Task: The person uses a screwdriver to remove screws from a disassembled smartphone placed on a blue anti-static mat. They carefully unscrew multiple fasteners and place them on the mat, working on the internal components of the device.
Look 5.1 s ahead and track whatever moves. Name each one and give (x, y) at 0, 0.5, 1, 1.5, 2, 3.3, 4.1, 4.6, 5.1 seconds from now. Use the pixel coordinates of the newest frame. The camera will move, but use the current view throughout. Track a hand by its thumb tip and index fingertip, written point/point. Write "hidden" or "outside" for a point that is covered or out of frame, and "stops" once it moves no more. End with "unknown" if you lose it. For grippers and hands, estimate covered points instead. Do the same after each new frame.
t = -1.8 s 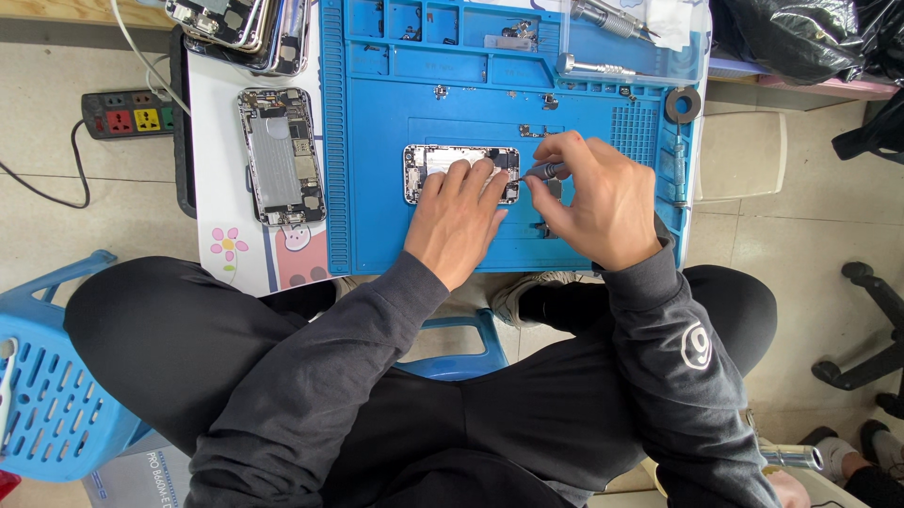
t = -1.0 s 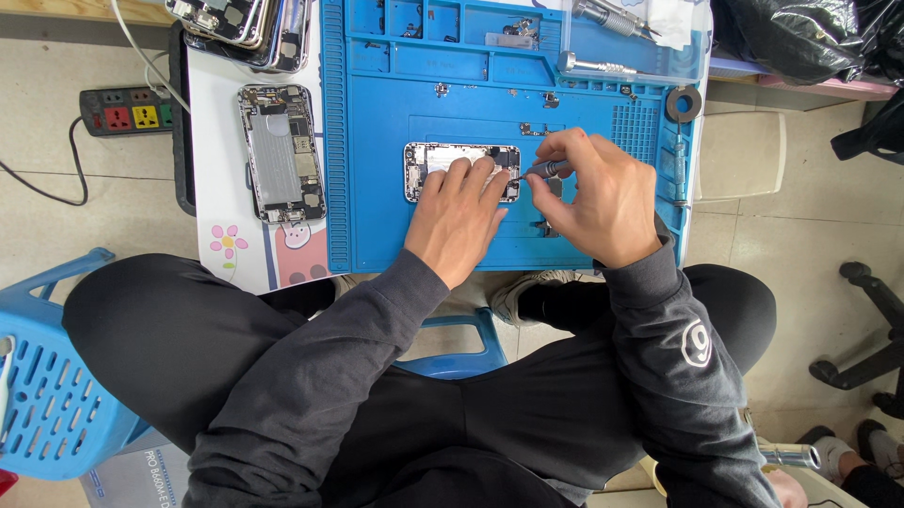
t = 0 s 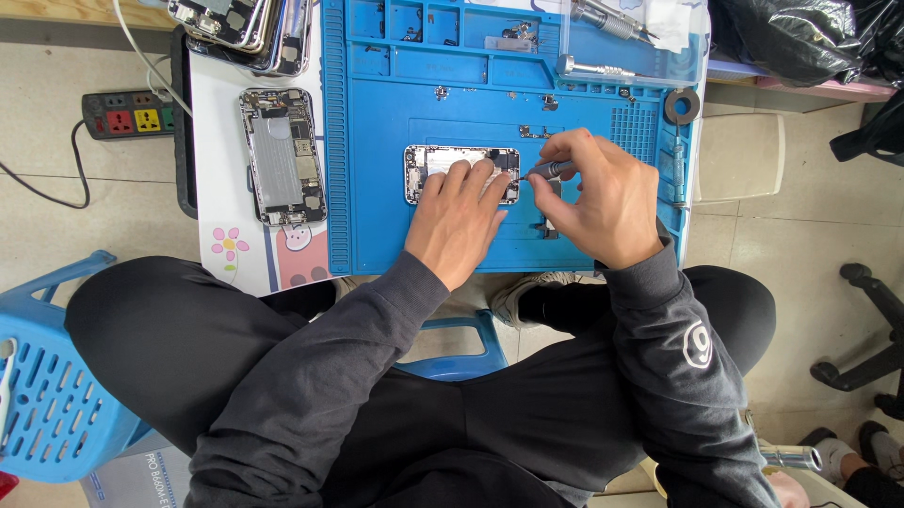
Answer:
gray precision screwdriver: (548, 169) (546, 171) (551, 170) (662, 120) (636, 17) (608, 40) stops
blue and silver precision screwdriver: (679, 167) (679, 167) (679, 167) hidden hidden (674, 151) (646, 159) (586, 176) (559, 176)
right hand: (538, 173)/(547, 154) (531, 172)/(543, 157) (537, 167)/(546, 157) (625, 101)/(659, 109) (649, 20)/outside (668, 184)/(679, 179) (635, 150)/(637, 153) (581, 161)/(574, 170) (554, 168)/(553, 171)

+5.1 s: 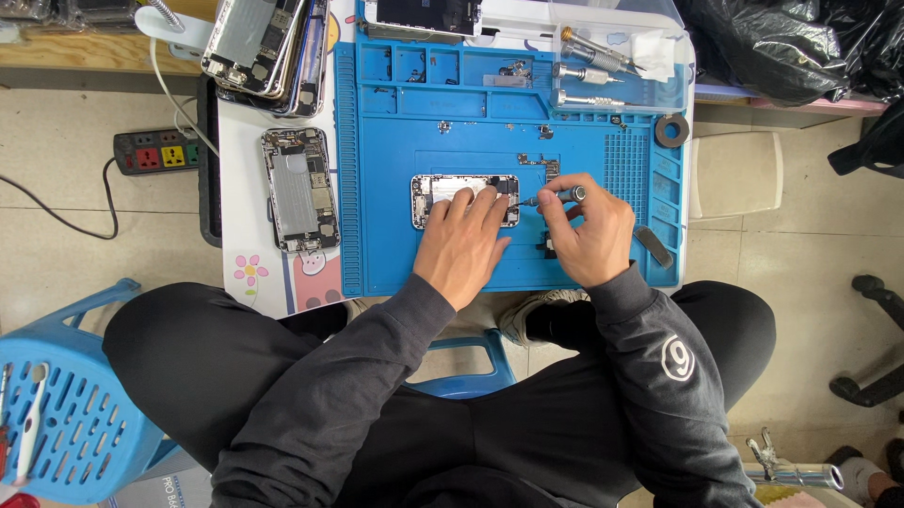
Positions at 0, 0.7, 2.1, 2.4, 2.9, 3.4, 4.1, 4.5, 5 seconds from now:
blue and silver precision screwdriver: (551, 198) (551, 199) (569, 191) stops
left hand: (509, 235)/(504, 201) (508, 235)/(504, 201) (497, 215)/(496, 217) (499, 216)/(498, 218) (499, 216)/(498, 219) (497, 216)/(498, 220) (483, 238)/(480, 241) (477, 236)/(471, 251) (483, 240)/(473, 249)
right hand: (546, 191)/(546, 193) (545, 191)/(543, 194) (577, 179)/(567, 189) stops

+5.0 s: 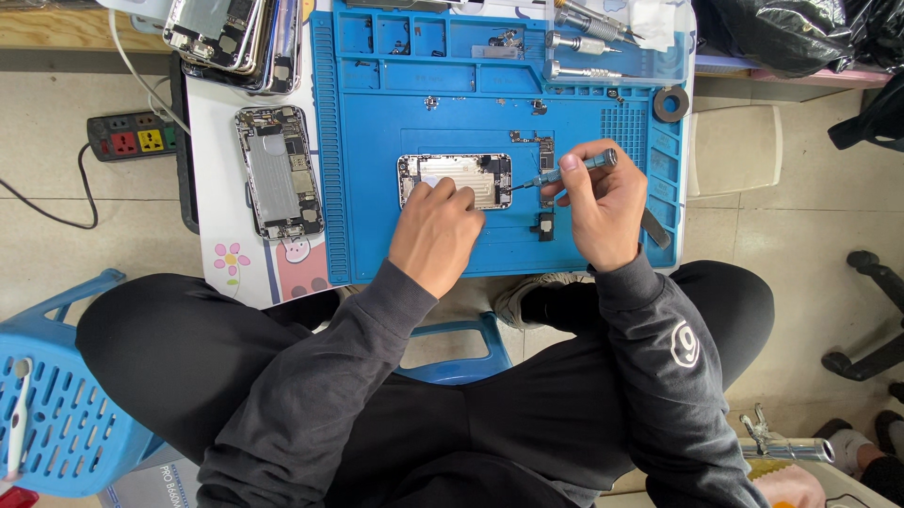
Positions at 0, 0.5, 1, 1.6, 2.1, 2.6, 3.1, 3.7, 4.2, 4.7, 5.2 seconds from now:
blue and silver precision screwdriver: (566, 169) (520, 213) (515, 214) (529, 206) (554, 195) (558, 193) (555, 194) (536, 200) (517, 208) stops
left hand: (475, 223)/(465, 233) (485, 227)/(472, 225) (484, 226)/(473, 223) (500, 232)/(483, 229) (505, 229)/(496, 229) (489, 226)/(482, 225) (485, 228)/(479, 229) (479, 222)/(469, 220) (475, 220)/(461, 218) (478, 222)/(464, 218) (482, 224)/(467, 225)
right hand: (569, 159)/(561, 167) (508, 203)/(511, 211) (505, 205)/(506, 212) (525, 189)/(518, 205) (552, 177)/(546, 191) (557, 174)/(551, 188) (555, 174)/(549, 188) (532, 186)/(529, 197) (510, 196)/(508, 208) stops

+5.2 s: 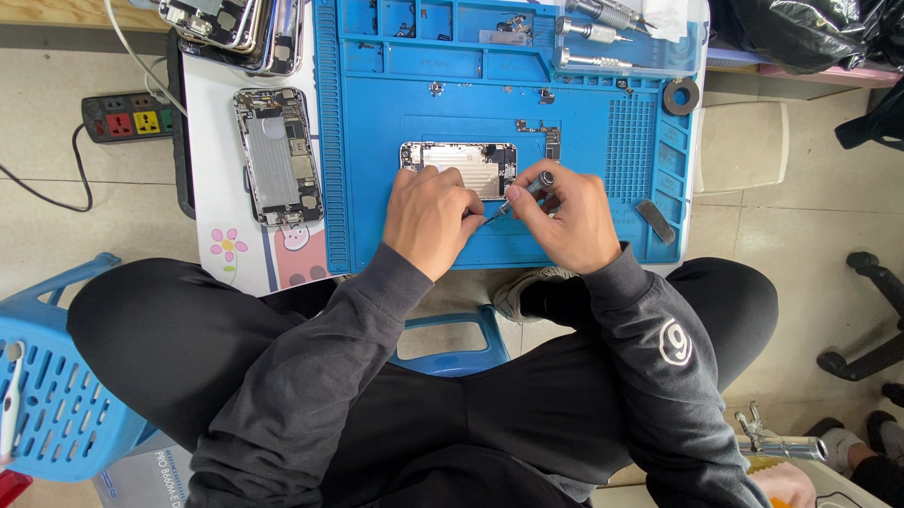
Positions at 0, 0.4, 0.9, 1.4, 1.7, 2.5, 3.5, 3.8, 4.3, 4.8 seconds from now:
right hand: (515, 186)/(513, 199) (514, 189)/(512, 199) (512, 203)/(510, 203) (510, 214)/(514, 208) (511, 215)/(515, 209) (511, 211)/(515, 207) (511, 211)/(515, 207) (510, 211)/(516, 206) (515, 205)/(521, 200) (517, 206)/(521, 200)

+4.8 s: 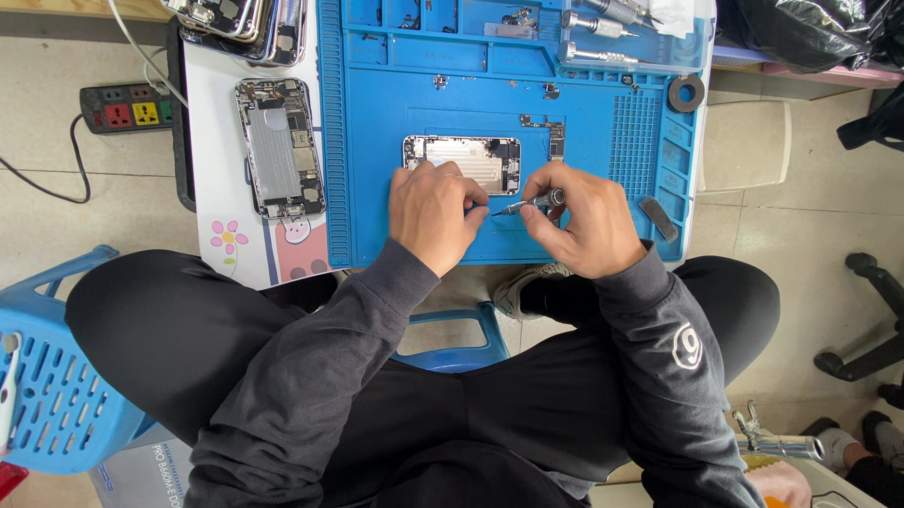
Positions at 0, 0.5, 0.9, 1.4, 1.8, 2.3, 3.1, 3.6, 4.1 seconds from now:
blue and silver precision screwdriver: (533, 203) (530, 204) (528, 205) (525, 206) (531, 203) (549, 188) (543, 193) (543, 195) (536, 199)
right hand: (521, 202)/(525, 196) (520, 201)/(524, 196) (517, 204)/(521, 199) (515, 205)/(519, 201) (520, 202)/(523, 197) (540, 186)/(545, 180) (537, 192)/(541, 187) (535, 193)/(539, 189) (525, 194)/(532, 194)

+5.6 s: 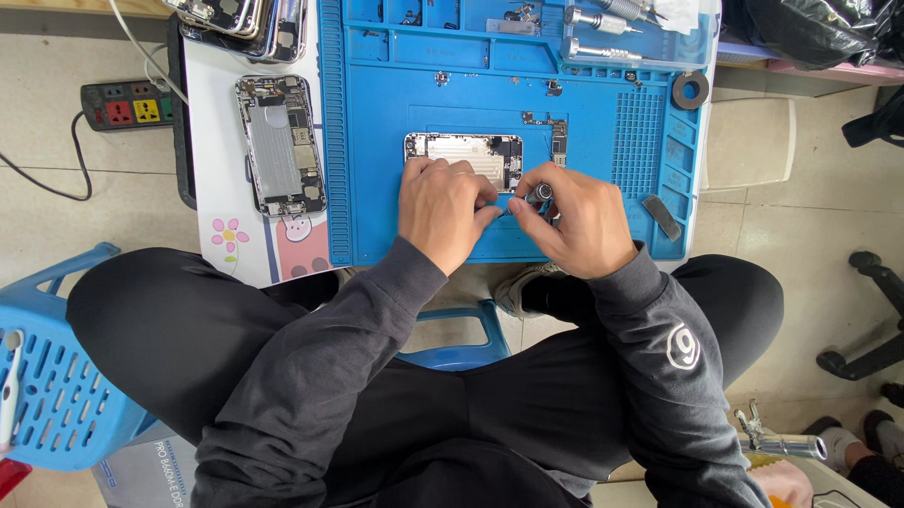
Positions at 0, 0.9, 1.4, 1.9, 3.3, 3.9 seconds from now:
blue and silver precision screwdriver: (530, 198) (552, 190) (558, 183) (562, 183) (587, 163) (587, 163)
left hand: (496, 208)/(491, 202) (495, 208)/(490, 201) (490, 211)/(482, 213) (480, 205)/(474, 215) (508, 166)/(506, 163) (516, 168)/(514, 161)
right hand: (517, 196)/(521, 193) (540, 186)/(545, 184) (550, 178)/(554, 178) (554, 175)/(557, 175) (582, 147)/(587, 153) (580, 151)/(586, 156)

